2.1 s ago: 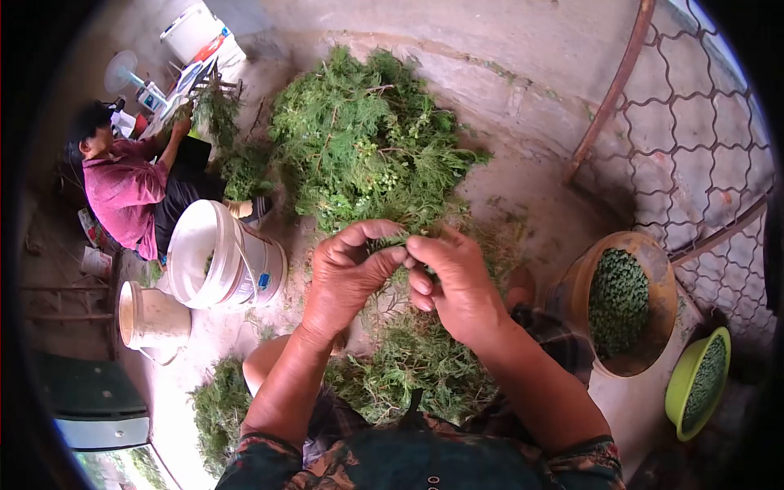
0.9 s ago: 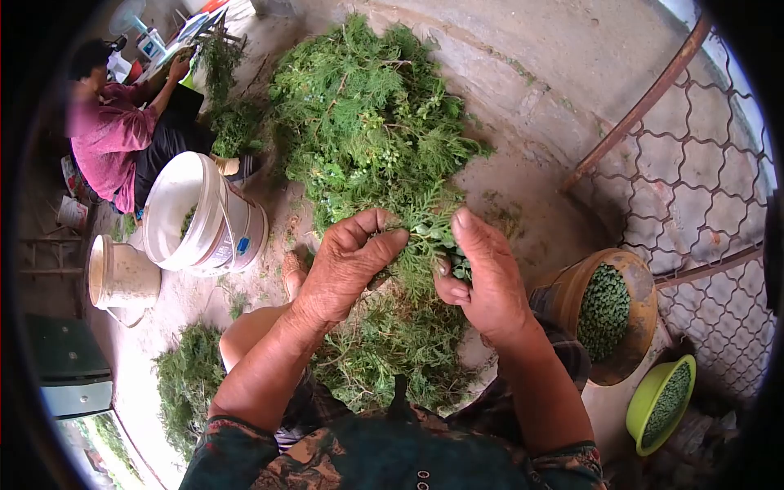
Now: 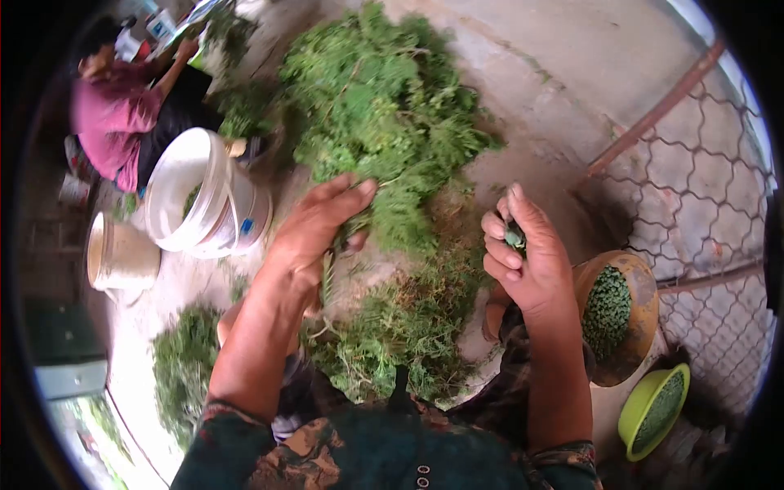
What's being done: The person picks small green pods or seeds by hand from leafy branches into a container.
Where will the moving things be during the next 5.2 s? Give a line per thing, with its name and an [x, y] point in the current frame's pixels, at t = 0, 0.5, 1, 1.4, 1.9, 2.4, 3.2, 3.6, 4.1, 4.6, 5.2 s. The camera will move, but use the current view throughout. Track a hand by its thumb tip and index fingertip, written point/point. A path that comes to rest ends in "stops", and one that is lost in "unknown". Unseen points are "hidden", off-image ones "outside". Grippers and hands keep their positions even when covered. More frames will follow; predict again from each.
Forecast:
long leafy cypress sprig: [368, 214] [461, 190] [414, 159] [426, 174] [432, 185] [402, 191] [406, 196] [423, 204] [429, 311] hidden hidden
handful of green pods: [514, 236] [498, 215] [484, 197] [469, 230] [467, 232] [465, 234] [447, 225] [481, 243] [521, 264] [549, 247] [551, 244]
left hand: [375, 183]/[360, 180] [447, 188]/[443, 195] [403, 140]/[412, 140] [410, 159]/[420, 170] [412, 172]/[424, 183] [398, 179]/[412, 199] [391, 185]/[404, 196] [413, 190]/[419, 209] [391, 322]/[395, 299] [304, 301]/[300, 298] [324, 320]/[326, 321]
right hand: [525, 187]/[515, 211] [476, 198]/[457, 201] [492, 155]/[474, 172] [464, 185]/[457, 184] [435, 192]/[435, 186] [473, 185]/[462, 198] [416, 216]/[419, 202] [436, 214]/[443, 221] [517, 232]/[506, 245] [558, 204]/[547, 222] [558, 204]/[540, 212]

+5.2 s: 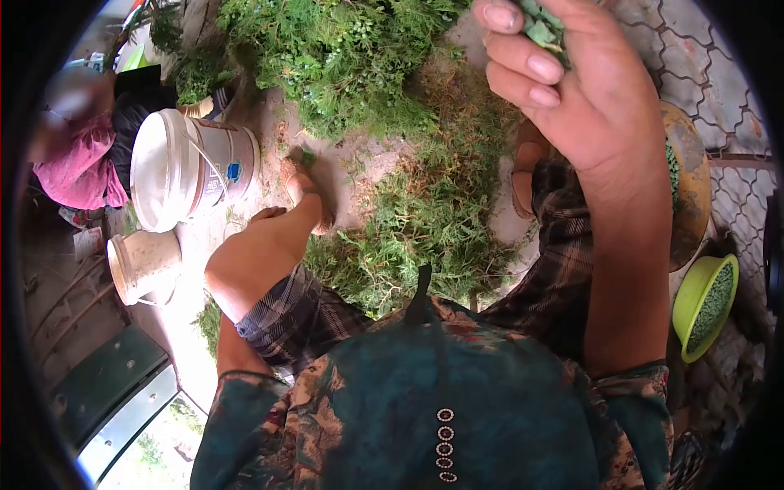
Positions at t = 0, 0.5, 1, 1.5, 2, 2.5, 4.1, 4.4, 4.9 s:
small cypress sprig with pods: hidden hidden hidden hidden [359, 72] [377, 7] [432, 285] [451, 287] [501, 291]
handful of green pods: [543, 31] [612, 23] hidden hidden hidden [577, 43] hidden hidden hidden
left hand: [314, 236]/[323, 236] [329, 167]/[329, 172] [407, 149]/[405, 143] [374, 80]/[376, 80] [366, 60]/[367, 65] outside [421, 248]/[419, 256] [460, 307]/[443, 303] [447, 344]/[449, 328]
right hand: outside outside [679, 39]/[630, 10] [668, 37]/[637, 20] [653, 25]/[617, 14] outside/[557, 0] [417, 303]/[386, 279] [445, 346]/[417, 330] [471, 239]/[427, 251]

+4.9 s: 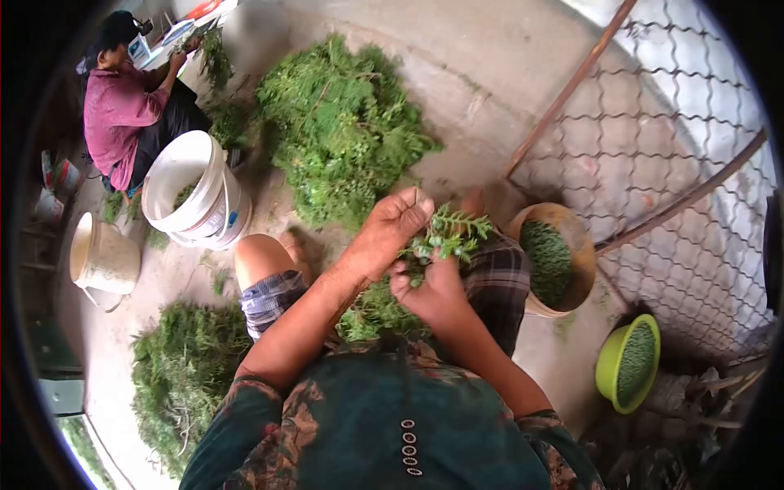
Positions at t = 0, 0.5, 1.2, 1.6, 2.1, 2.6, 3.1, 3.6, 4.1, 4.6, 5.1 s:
small cypress sprig with pods: [443, 236] [415, 216] [393, 201] [427, 197] [429, 196] hidden hidden hidden hidden hidden hidden
handful of green pods: hidden hidden hidden hidden hidden [425, 240] [442, 231] [440, 229] [434, 220] [407, 217] [407, 221]
left hand: [435, 210]/[431, 221] [412, 191]/[413, 197] [380, 181]/[382, 184] [406, 175]/[406, 181] [412, 190]/[409, 194] [334, 158]/[337, 162] [383, 205]/[390, 205] [431, 241]/[427, 235] [422, 235]/[420, 228] [390, 209]/[383, 208] [401, 222]/[401, 208]
right hand: [428, 239]/[409, 240] [433, 205]/[418, 205] [527, 202]/[520, 199] [493, 210]/[496, 185] [418, 209]/[410, 224] [434, 222]/[415, 226] [458, 211]/[437, 209] [453, 214]/[435, 210] [448, 209]/[432, 200] [419, 214]/[409, 210] [418, 215]/[408, 209]

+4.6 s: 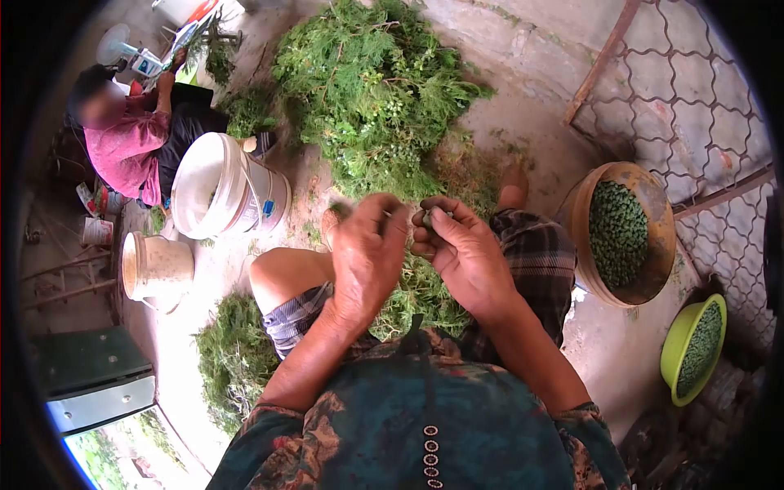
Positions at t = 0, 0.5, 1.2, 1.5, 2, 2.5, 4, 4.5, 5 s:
handful of green pods: [428, 218] [431, 221] [464, 216] [460, 215] [467, 220] [470, 227] [542, 233] hidden hidden
left hand: [403, 210]/[396, 208] [420, 225]/[420, 205] [435, 232]/[427, 226] [447, 229]/[442, 220] [453, 230]/[457, 213] [446, 215]/[449, 215] [417, 274]/[418, 266] [411, 230]/[414, 226] [426, 178]/[422, 172]
right hand: [444, 213]/[431, 206] [444, 212]/[432, 203] [481, 199]/[461, 193] [481, 201]/[456, 190] [492, 201]/[462, 187] [488, 202]/[466, 198] [555, 208]/[532, 204] [542, 171]/[543, 147] [459, 222]/[453, 213]

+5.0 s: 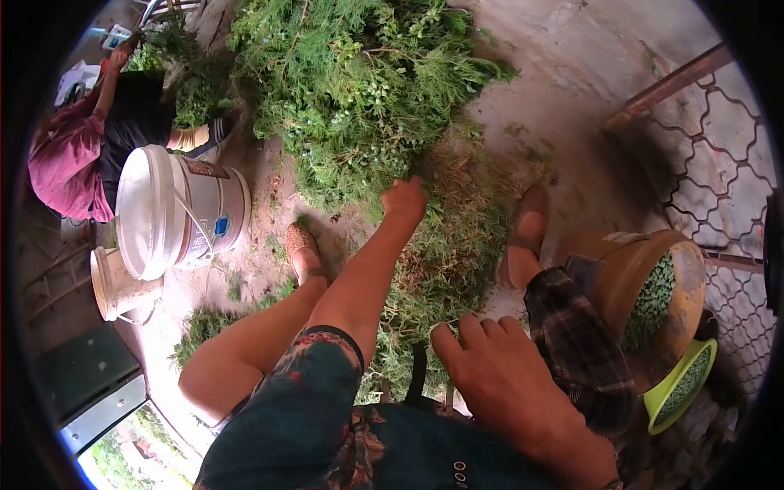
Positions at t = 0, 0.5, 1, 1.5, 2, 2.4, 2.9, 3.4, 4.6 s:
tiny green twig with pods: hidden hidden [380, 151] [435, 206] [445, 341] [449, 370] [459, 364] [421, 282] hidden
handful of green pods: hidden hidden hidden hidden hidden hidden hidden [579, 278] [560, 299]
left hand: [418, 194]/[413, 183] [435, 202]/[431, 191] [389, 158]/[383, 155] [427, 189]/[437, 175] [445, 362]/[436, 345] [433, 356]/[438, 354] [433, 353]/[438, 346] [390, 277]/[403, 260] [429, 275]/[428, 255]
right hand: [466, 362]/[459, 345] [462, 368]/[456, 349] [471, 372]/[468, 344] [509, 270]/[549, 207] [451, 369]/[452, 323] [476, 348]/[472, 330] [508, 338]/[488, 317] [621, 234]/[598, 245] [538, 298]/[544, 267]

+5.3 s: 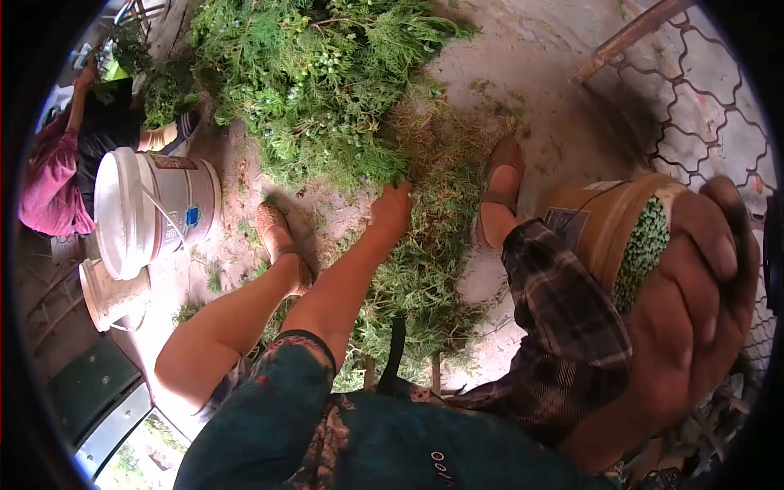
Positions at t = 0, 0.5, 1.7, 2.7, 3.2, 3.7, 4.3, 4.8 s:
handful of green pods: hidden hidden hidden [504, 235] [525, 244] [544, 237] [562, 259] [562, 277]
left hand: [402, 206]/[410, 193] [394, 184]/[401, 173] [365, 142]/[360, 123] [508, 213]/[537, 207] [479, 284]/[526, 238] [533, 273]/[537, 236] [512, 239]/[539, 212] [525, 296]/[581, 310]
right hand: [743, 220]/[715, 183] [736, 226]/[712, 207] [725, 196]/[683, 184] [561, 168]/[509, 157] [577, 175]/[503, 138] [599, 177]/[543, 168] [655, 212]/[524, 198] [655, 190]/[545, 176]

